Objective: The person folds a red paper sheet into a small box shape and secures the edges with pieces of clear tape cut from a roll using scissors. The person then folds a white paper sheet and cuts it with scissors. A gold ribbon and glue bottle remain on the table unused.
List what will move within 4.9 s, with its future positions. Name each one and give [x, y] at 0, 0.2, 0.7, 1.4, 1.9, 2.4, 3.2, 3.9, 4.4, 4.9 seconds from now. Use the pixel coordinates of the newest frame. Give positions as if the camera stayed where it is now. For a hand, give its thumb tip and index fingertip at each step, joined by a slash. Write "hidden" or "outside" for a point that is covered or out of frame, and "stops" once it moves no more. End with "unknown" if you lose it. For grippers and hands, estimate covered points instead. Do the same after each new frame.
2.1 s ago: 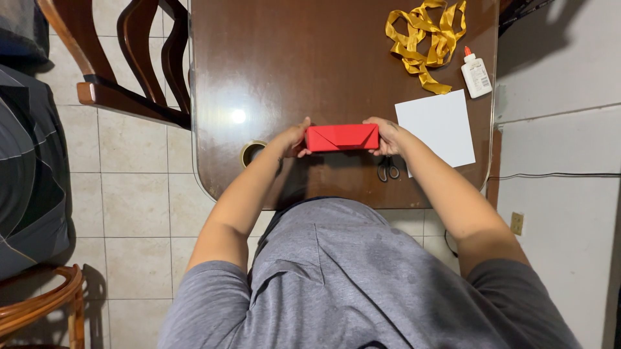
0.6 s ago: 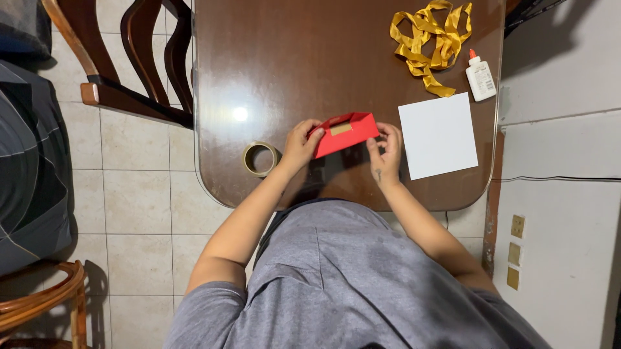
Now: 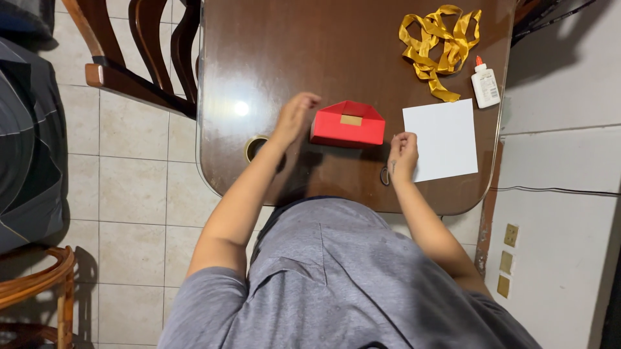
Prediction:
roll of clear tape: [260, 151] [266, 146] [281, 133] [371, 144] [360, 160] [324, 187] [297, 173] [315, 179] [316, 180] [285, 167]
black-handled scissors: [385, 173] [391, 156] [421, 138] [409, 134] [396, 157] [351, 179] [354, 170] [361, 166] [360, 167] [407, 162]
piece of clear tape: hidden hidden hidden hidden hidden hidden hidden hidden [333, 140] [297, 129]
left hand: [307, 98]/[316, 99] [274, 132]/[268, 126] [285, 142]/[255, 115] [358, 180]/[346, 112] [345, 154]/[348, 131] [305, 154]/[307, 156] [304, 143]/[300, 134] [329, 160]/[328, 137] [333, 160]/[332, 140] [288, 147]/[291, 122]
right hand: [395, 136]/[398, 138] [385, 157]/[400, 153] [423, 130]/[427, 128] [384, 124]/[385, 115] [382, 144]/[381, 132] [340, 177]/[342, 171] [354, 188]/[347, 164] [380, 186]/[364, 165] [375, 182]/[362, 166] [401, 170]/[396, 157]

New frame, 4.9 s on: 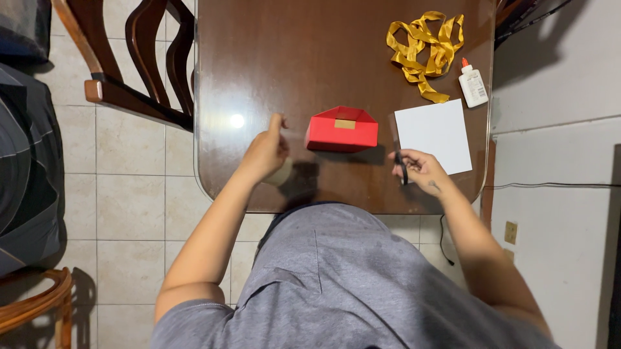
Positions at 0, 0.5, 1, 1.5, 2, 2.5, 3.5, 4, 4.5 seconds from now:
roll of clear tape: [279, 171] [250, 161] [256, 162] [256, 162] [256, 162] [256, 162] [256, 162] [256, 162] [245, 157]
black-handled scissors: [400, 160] [383, 155] [387, 164] [387, 164] [387, 164] [387, 164] [387, 164] [387, 164] [371, 148]
piece of clear tape: [289, 133] [323, 134] [357, 135] [365, 131] [363, 129] [364, 130] [358, 128] hidden hidden
left hand: [282, 151]/[283, 126] [269, 157]/[276, 138] [320, 155]/[327, 135] [336, 145]/[342, 117] [348, 155]/[356, 138] [352, 158]/[365, 133] [342, 160]/[363, 144] [323, 157]/[337, 138] [263, 162]/[254, 140]
right hand: [394, 169]/[388, 156] [380, 171]/[390, 161] [371, 142]/[372, 136] [375, 138]/[378, 137] [371, 133]/[374, 134] [371, 134]/[376, 135] [366, 150]/[362, 125] [380, 159]/[388, 144] [378, 159]/[384, 156]

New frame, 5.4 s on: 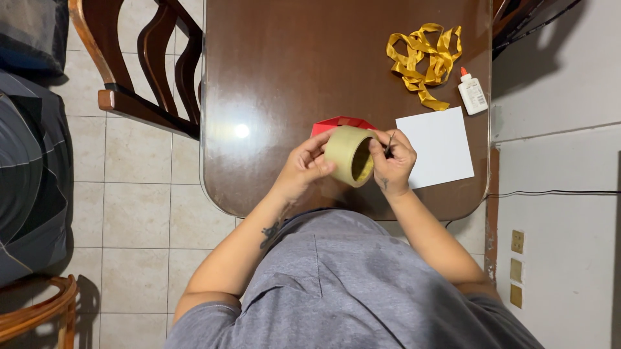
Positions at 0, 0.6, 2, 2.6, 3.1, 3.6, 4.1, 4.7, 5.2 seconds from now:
roll of clear tape: [349, 156] [331, 165] [300, 176] [305, 176] [270, 172] [257, 171] [262, 164] stops
black-handled scissors: [388, 148] [350, 163] [336, 173] [339, 169] [403, 157] [384, 163] stops
piece of clear tape: hidden hidden hidden [324, 143] [286, 133] [311, 136] [335, 138] stops
left hand: [333, 161]/[335, 131] [313, 134]/[314, 135] [318, 158]/[317, 133] [323, 158]/[323, 135] [273, 152]/[277, 126] [278, 162]/[282, 145] [321, 153]/[321, 135] [320, 142]/[322, 137] [323, 141]/[322, 137]
right hand: [369, 139]/[370, 130] [349, 159]/[353, 159] [366, 192]/[347, 167] [361, 186]/[345, 169] [410, 168]/[401, 158] [382, 178]/[391, 172] [358, 144]/[358, 142] [338, 134]/[343, 138] [338, 134]/[342, 138]

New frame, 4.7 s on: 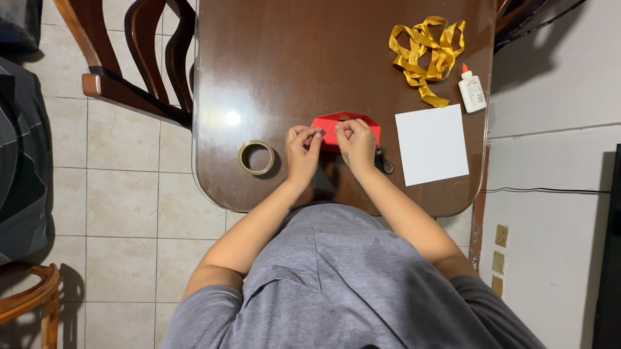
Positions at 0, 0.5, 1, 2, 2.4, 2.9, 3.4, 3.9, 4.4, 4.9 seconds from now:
red paper-wrapped box: [344, 132] [344, 132] [344, 132] [345, 132] [347, 138] [352, 145] [357, 138] stops
left hand: [319, 135]/[320, 130] [321, 134]/[320, 130] [323, 135]/[316, 121] [315, 132]/[315, 116] [331, 169]/[335, 154] [338, 149]/[334, 132] [343, 139]/[339, 134] [344, 138]/[346, 129] [344, 143]/[343, 133] [344, 138]/[340, 135]
right hand: [337, 127]/[342, 131] [337, 127]/[341, 131] [335, 127]/[344, 128] [347, 154]/[354, 136] [337, 171]/[365, 133] [364, 163]/[358, 136] [368, 141]/[373, 134] [365, 141]/[367, 133] stops

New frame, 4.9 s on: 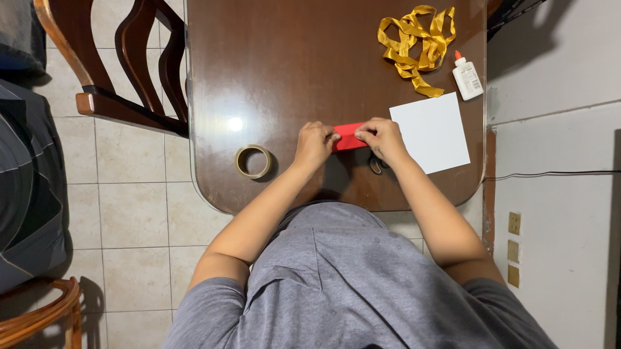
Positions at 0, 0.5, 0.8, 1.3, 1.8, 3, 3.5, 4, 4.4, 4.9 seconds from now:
roll of clear tape: [253, 161] [253, 161] [253, 161] [253, 161] [253, 161] [253, 161] [258, 150] [264, 139] [324, 126] [351, 137]
left hand: [338, 136]/[334, 133] [344, 133]/[338, 134] [342, 137]/[329, 126] [341, 135]/[326, 129] [337, 132]/[329, 129] [326, 123]/[327, 122] [263, 140]/[257, 131] [268, 146]/[236, 123] [314, 148]/[292, 100] [332, 148]/[330, 115]
right hand: [357, 135]/[359, 132] [355, 135]/[357, 132] [354, 133]/[359, 131] [352, 132]/[359, 132] [338, 165]/[346, 137] [367, 131]/[370, 128] [382, 155]/[387, 139] [380, 154]/[385, 147] [396, 127]/[405, 113] [376, 125]/[380, 126]

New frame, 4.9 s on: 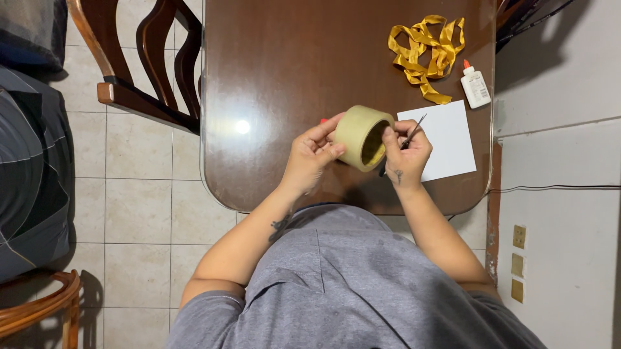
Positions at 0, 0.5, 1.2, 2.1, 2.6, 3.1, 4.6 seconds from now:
roll of clear tape: [364, 138] [371, 136] [369, 144] [358, 154] [357, 151] [330, 178] [299, 179]
black-handled scissors: [405, 143] [418, 141] [412, 148] [395, 162] [396, 154] [371, 169] [346, 175]
left hand: [344, 147]/[343, 116] [344, 144]/[343, 121] [345, 147]/[350, 127] [358, 130]/[363, 122] [354, 128]/[352, 125] [311, 126]/[313, 129] [318, 157]/[317, 134]
right hand: [387, 128]/[391, 129] [393, 127]/[399, 126] [385, 133]/[395, 121] [367, 151]/[379, 132] [379, 147]/[380, 136] [349, 170]/[351, 166] [364, 190]/[349, 170]

